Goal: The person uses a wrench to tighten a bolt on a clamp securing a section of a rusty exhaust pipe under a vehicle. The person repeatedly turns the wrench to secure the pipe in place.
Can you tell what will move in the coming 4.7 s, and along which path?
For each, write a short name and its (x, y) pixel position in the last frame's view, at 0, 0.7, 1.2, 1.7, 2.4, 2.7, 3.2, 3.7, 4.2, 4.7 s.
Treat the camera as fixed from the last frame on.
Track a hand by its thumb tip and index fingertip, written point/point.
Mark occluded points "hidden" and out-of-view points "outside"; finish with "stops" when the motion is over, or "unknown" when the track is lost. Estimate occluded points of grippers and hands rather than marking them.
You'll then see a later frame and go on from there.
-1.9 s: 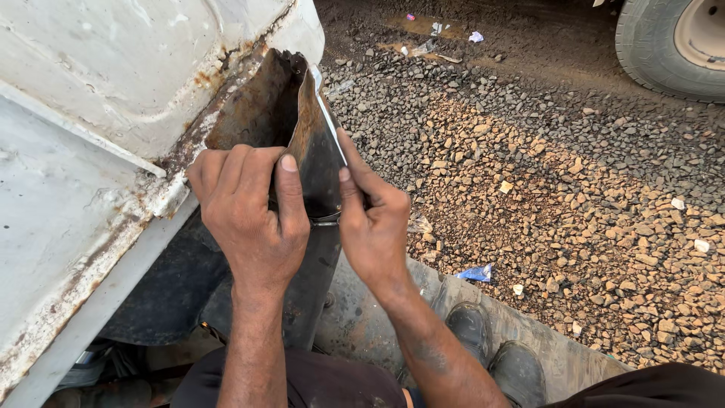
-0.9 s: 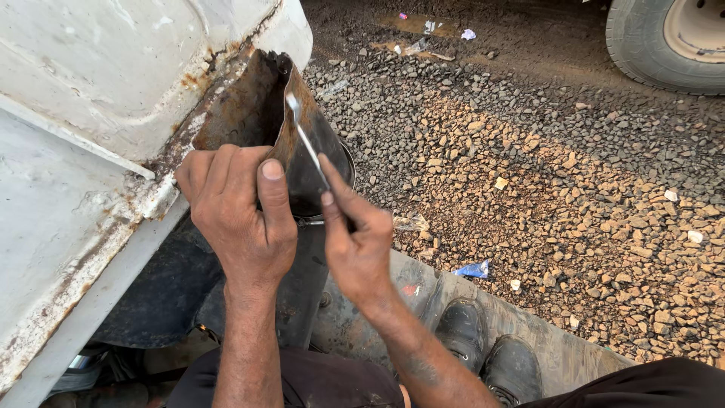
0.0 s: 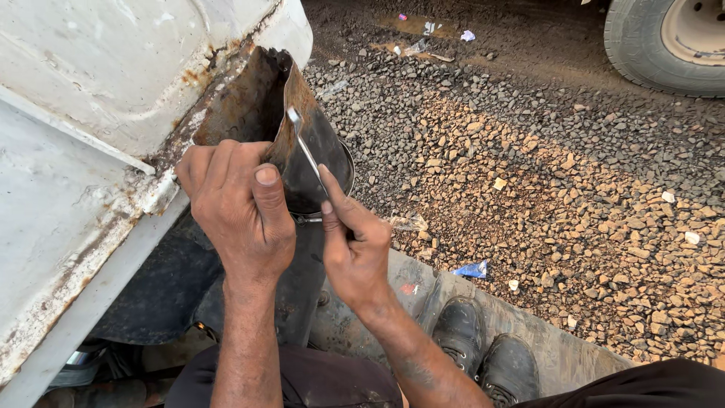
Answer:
silver ring wrench: (319, 178) (322, 165) (317, 180) (319, 159) (322, 152) (325, 154) (342, 160) (352, 180) (321, 201) (314, 220)
left hand: (266, 169)/(277, 165) (268, 167)/(277, 166) (265, 164)/(276, 162) (264, 165)/(277, 165) (264, 167)/(276, 164) (260, 167)/(275, 164) (255, 179)/(274, 158) (262, 211)/(250, 127) (259, 218)/(268, 142) (246, 221)/(268, 148)
right hand: (328, 197)/(326, 161) (333, 197)/(328, 161) (323, 201)/(322, 163) (328, 191)/(325, 156) (331, 177)/(327, 141) (338, 175)/(335, 136) (354, 176)/(343, 143) (357, 190)/(335, 203) (330, 202)/(306, 219) (325, 216)/(305, 240)

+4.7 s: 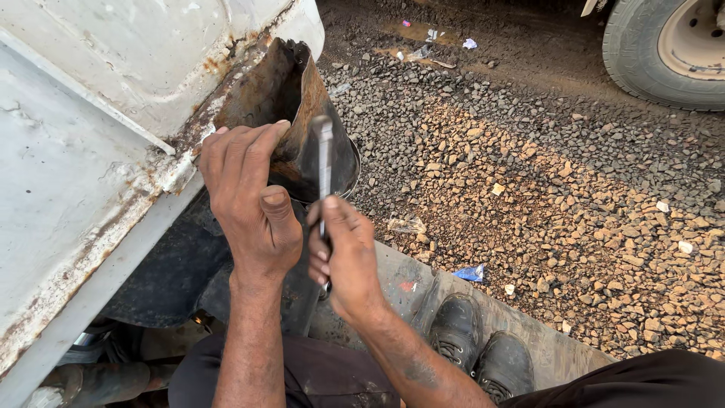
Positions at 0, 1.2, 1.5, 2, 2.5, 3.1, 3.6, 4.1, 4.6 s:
silver ring wrench: (325, 204) (330, 173) (321, 193) (326, 181) (320, 194) (322, 176) (326, 170) (322, 187) (334, 171)
right hand: (335, 200)/(315, 222) (334, 168)/(329, 202) (332, 179)/(325, 214) (329, 182)/(321, 218) (330, 189)/(319, 225) (330, 184)/(320, 219) (332, 170)/(324, 203) (332, 173)/(323, 206) (337, 163)/(327, 195)

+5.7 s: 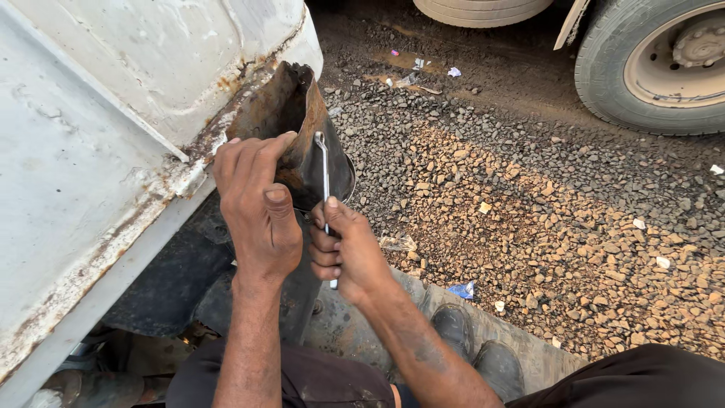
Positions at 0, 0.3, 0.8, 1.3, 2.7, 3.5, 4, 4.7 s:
silver ring wrench: (327, 206) (351, 190) (322, 201) (324, 201) (331, 202) (318, 207) (310, 214) (321, 213)
left hand: (273, 190)/(294, 139) (270, 193)/(291, 139) (269, 191)/(291, 140) (270, 191)/(292, 142) (274, 192)/(293, 140) (266, 185)/(301, 204) (299, 194)/(326, 205) (305, 197)/(335, 218)
right hand: (332, 197)/(324, 225) (353, 192)/(337, 210) (326, 204)/(310, 219) (334, 200)/(316, 218) (340, 198)/(318, 214) (318, 219)/(296, 218) (313, 226)/(304, 238) (327, 221)/(315, 236)

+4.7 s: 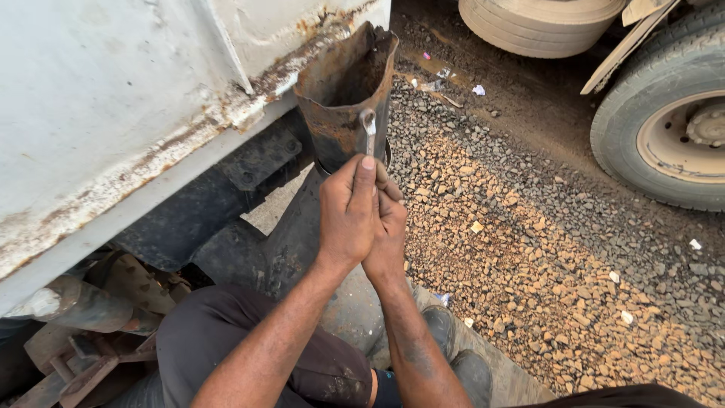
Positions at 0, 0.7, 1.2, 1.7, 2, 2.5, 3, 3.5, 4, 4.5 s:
silver ring wrench: (368, 181) (367, 182) (367, 176) (366, 178) (368, 168) (365, 183) (363, 181) (366, 186) (362, 200) (361, 203)
left hand: (368, 159)/(385, 189) (369, 158)/(385, 185) (369, 156)/(384, 180) (369, 153)/(384, 178) (370, 152)/(386, 177) (366, 155)/(382, 182) (363, 162)/(379, 184) (367, 170)/(381, 190) (361, 170)/(379, 192) (360, 174)/(374, 202)
right hand: (367, 192)/(348, 205) (368, 185)/(347, 201) (367, 185)/(346, 198) (368, 182)/(349, 190) (369, 184)/(349, 199) (366, 187)/(348, 195) (358, 188)/(342, 200) (356, 194)/(344, 209) (352, 199)/(344, 202) (354, 194)/(354, 176)

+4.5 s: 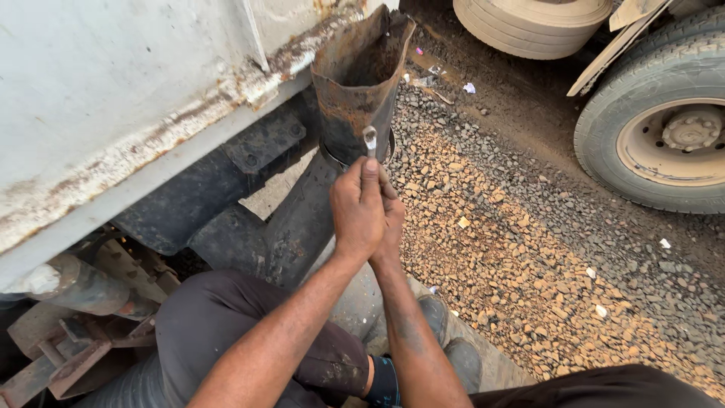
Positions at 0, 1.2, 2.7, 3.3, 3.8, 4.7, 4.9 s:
silver ring wrench: (370, 187) (365, 187) (362, 181) (364, 171) (360, 173) (373, 179) (374, 162)
left hand: (372, 156)/(384, 186) (366, 157)/(377, 183) (361, 156)/(377, 171) (357, 146)/(372, 165) (353, 146)/(375, 165) (371, 158)/(387, 181) (368, 156)/(386, 179)
right hand: (363, 178)/(363, 160) (357, 179)/(345, 179) (367, 180)/(358, 200) (364, 181)/(361, 189) (358, 178)/(357, 188) (368, 175)/(355, 192) (375, 173)/(358, 194)

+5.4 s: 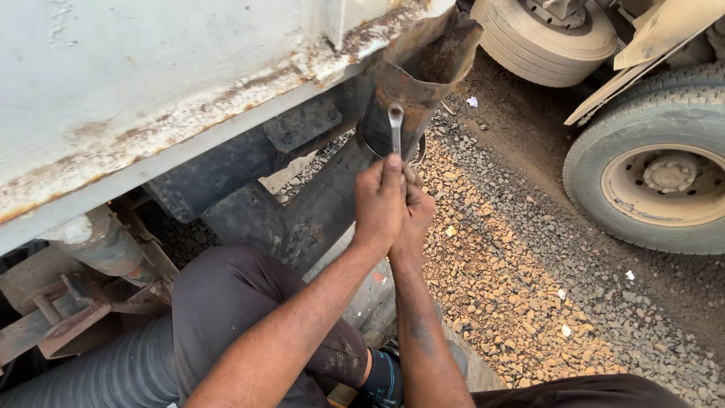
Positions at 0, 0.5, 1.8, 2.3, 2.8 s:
silver ring wrench: (398, 170) (395, 159) (402, 152) (414, 162) (421, 157)
left hand: (397, 154)/(413, 181) (389, 140)/(408, 171) (377, 117)/(420, 135) (392, 121)/(434, 146) (395, 116)/(441, 144)
right hand: (399, 176)/(387, 193) (401, 165)/(386, 167) (405, 135)/(393, 171) (422, 154)/(415, 193) (426, 148)/(415, 189)

